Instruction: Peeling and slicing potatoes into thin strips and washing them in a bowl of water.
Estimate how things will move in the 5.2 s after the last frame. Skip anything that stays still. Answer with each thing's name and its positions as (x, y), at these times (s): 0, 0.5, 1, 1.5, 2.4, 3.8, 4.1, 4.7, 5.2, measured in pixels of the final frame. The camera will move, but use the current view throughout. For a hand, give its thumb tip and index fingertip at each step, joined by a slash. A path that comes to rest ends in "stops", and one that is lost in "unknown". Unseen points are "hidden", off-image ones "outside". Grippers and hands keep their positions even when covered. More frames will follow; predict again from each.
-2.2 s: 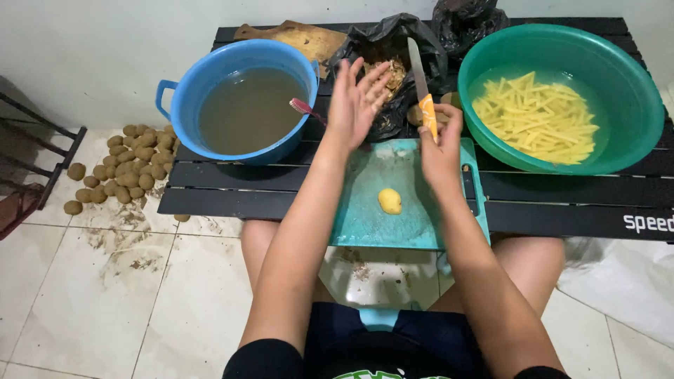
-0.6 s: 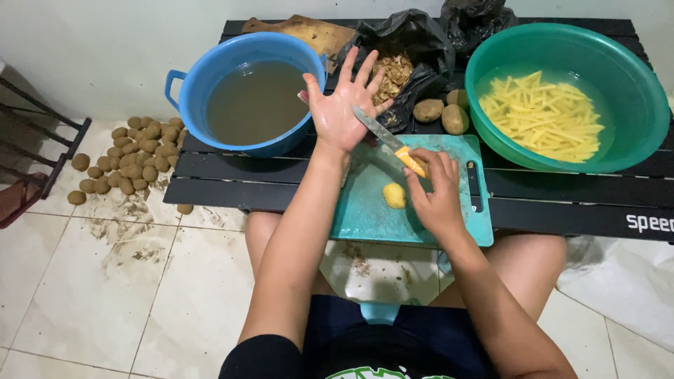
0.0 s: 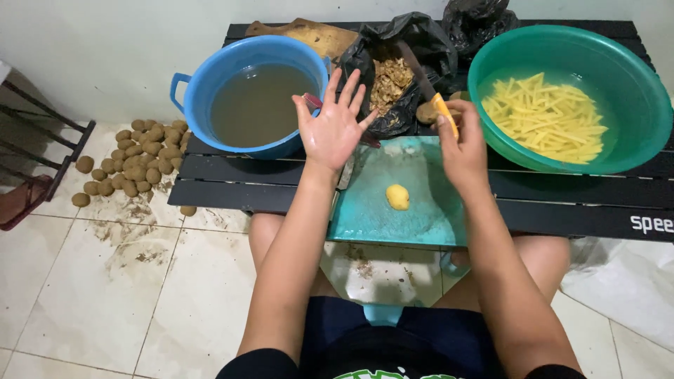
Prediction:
knife with orange handle: (432, 93) (437, 131) (455, 196) (430, 216) (417, 210) (426, 217) (417, 215) stops
left hand: (293, 94)/(339, 67) (296, 120)/(345, 96) (400, 207)/(399, 188) (398, 217)/(396, 192) (404, 215)/(397, 195) (402, 218)/(393, 195) (400, 215)/(392, 200) stops
right hand: (442, 116)/(443, 105) (449, 149)/(451, 139) (465, 218)/(467, 205) (438, 245)/(442, 223) (427, 231)/(426, 217) (436, 243)/(436, 223) (428, 242)/(426, 226) (424, 241)/(421, 229) (421, 252)/(422, 227)

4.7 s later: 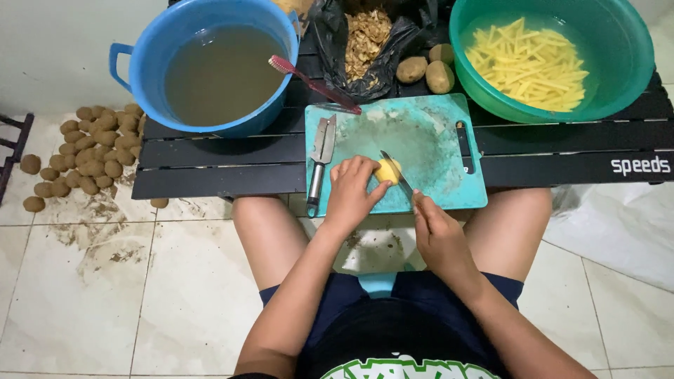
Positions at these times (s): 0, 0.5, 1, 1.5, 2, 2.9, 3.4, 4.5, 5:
knife with orange handle: (403, 181) (402, 185) (409, 194) (427, 193) (425, 185) (404, 191) (403, 192) (408, 204) (426, 191)
left hand: (389, 185)/(379, 170) (391, 187)/(379, 171) (388, 187)/(378, 171) (390, 187)/(381, 166) (389, 186)/(377, 165) (378, 182)/(375, 171) (372, 184)/(391, 159) (388, 183)/(386, 156) (384, 181)/(381, 172)
right hand: (416, 210)/(412, 198) (412, 220)/(411, 195) (422, 213)/(420, 200) (437, 215)/(434, 196) (436, 205)/(432, 187) (415, 216)/(416, 204) (405, 214)/(412, 222) (412, 225)/(416, 238) (434, 208)/(431, 225)

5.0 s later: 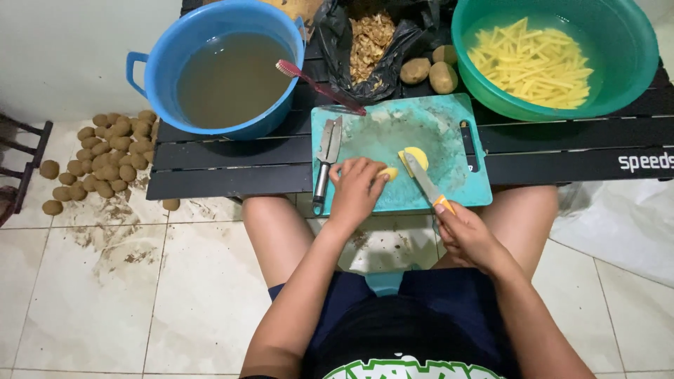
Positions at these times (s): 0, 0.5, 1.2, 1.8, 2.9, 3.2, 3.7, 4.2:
knife with orange handle: (430, 187) (424, 209) (405, 198) (404, 199) (418, 197) (413, 192) (399, 178) (396, 178)
left hand: (388, 179)/(385, 170) (384, 176)/(376, 169) (387, 181)/(383, 176) (387, 182)/(382, 177) (377, 189)/(376, 169) (383, 192)/(376, 174) (383, 187)/(375, 176) (381, 186)/(374, 174)
right hand: (438, 204)/(435, 221) (434, 214)/(430, 233) (414, 224)/(419, 230) (408, 229)/(417, 220) (426, 216)/(429, 231) (420, 212)/(423, 207) (417, 194)/(410, 187) (413, 192)/(401, 183)

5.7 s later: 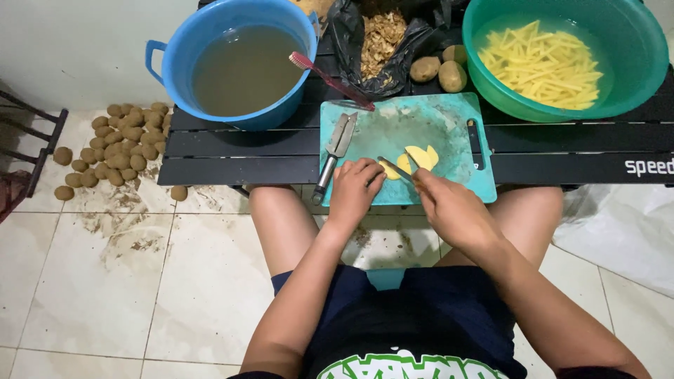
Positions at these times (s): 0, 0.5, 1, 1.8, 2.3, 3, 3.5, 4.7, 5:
knife with orange handle: (405, 177) (413, 189) (420, 186) (409, 189) (446, 200) (467, 199) (515, 193) (525, 206) (534, 203)
peeled yellow potato: (389, 169) (387, 168) (387, 168) (389, 168) (388, 169) (387, 172) (507, 61) hidden hidden
left hand: (385, 175)/(382, 173) (385, 176)/(382, 173) (382, 176)/(379, 170) (384, 176)/(378, 171) (382, 177)/(383, 161) (382, 177)/(377, 175) (509, 65)/(504, 56) (534, 96)/(538, 74) (551, 58)/(565, 30)
right hand: (422, 192)/(416, 183) (434, 212)/(422, 199) (435, 203)/(433, 199) (427, 210)/(417, 197) (460, 212)/(452, 198) (488, 212)/(478, 205) (529, 206)/(525, 194) (542, 215)/(537, 202) (547, 212)/(542, 206)

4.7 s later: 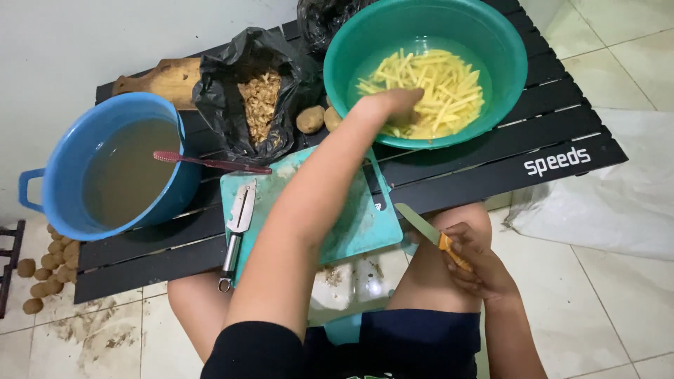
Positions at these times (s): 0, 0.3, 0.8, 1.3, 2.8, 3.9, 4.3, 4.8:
knife with orange handle: (437, 237) (440, 235) (436, 234) (426, 232) (324, 259) (341, 251) (337, 254) (329, 258)
small yellow potato wedge: (308, 224) (308, 224) (308, 224) (308, 224) (285, 242) (276, 237) stops
left hand: (422, 119)/(422, 96) (416, 86)/(422, 55) (381, 118)/(386, 111) (313, 217)/(308, 200) (284, 252)/(273, 247) (270, 172)/(263, 144) (273, 216)/(274, 211) (265, 246)/(262, 248)
right hand: (454, 243)/(447, 230) (454, 242)/(447, 237) (451, 243)/(443, 228) (441, 239)/(433, 226) (342, 275)/(337, 260) (359, 268)/(354, 254) (355, 270)/(350, 255) (349, 274)/(342, 259)

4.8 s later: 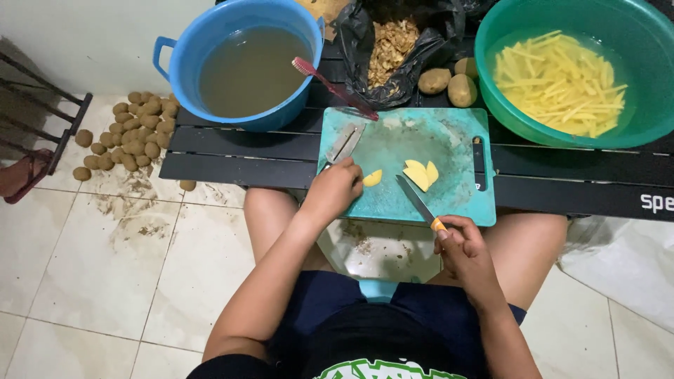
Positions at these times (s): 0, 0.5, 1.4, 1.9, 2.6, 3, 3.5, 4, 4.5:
knife with orange handle: (428, 214) (432, 213) (436, 210) (440, 211) (413, 213) (409, 210) (405, 208) (420, 202) (406, 211)
left hand: (360, 184)/(355, 185) (360, 185)/(356, 183) (375, 96)/(372, 97) (369, 115)/(373, 101) (375, 186)/(367, 177) (383, 191)/(377, 181) stops
right hand: (445, 234)/(439, 219) (449, 234)/(445, 218) (454, 230)/(446, 220) (457, 229)/(450, 220) (418, 230)/(419, 214) (424, 225)/(420, 213) (421, 223)/(415, 212) (432, 219)/(428, 205) (422, 226)/(416, 214)

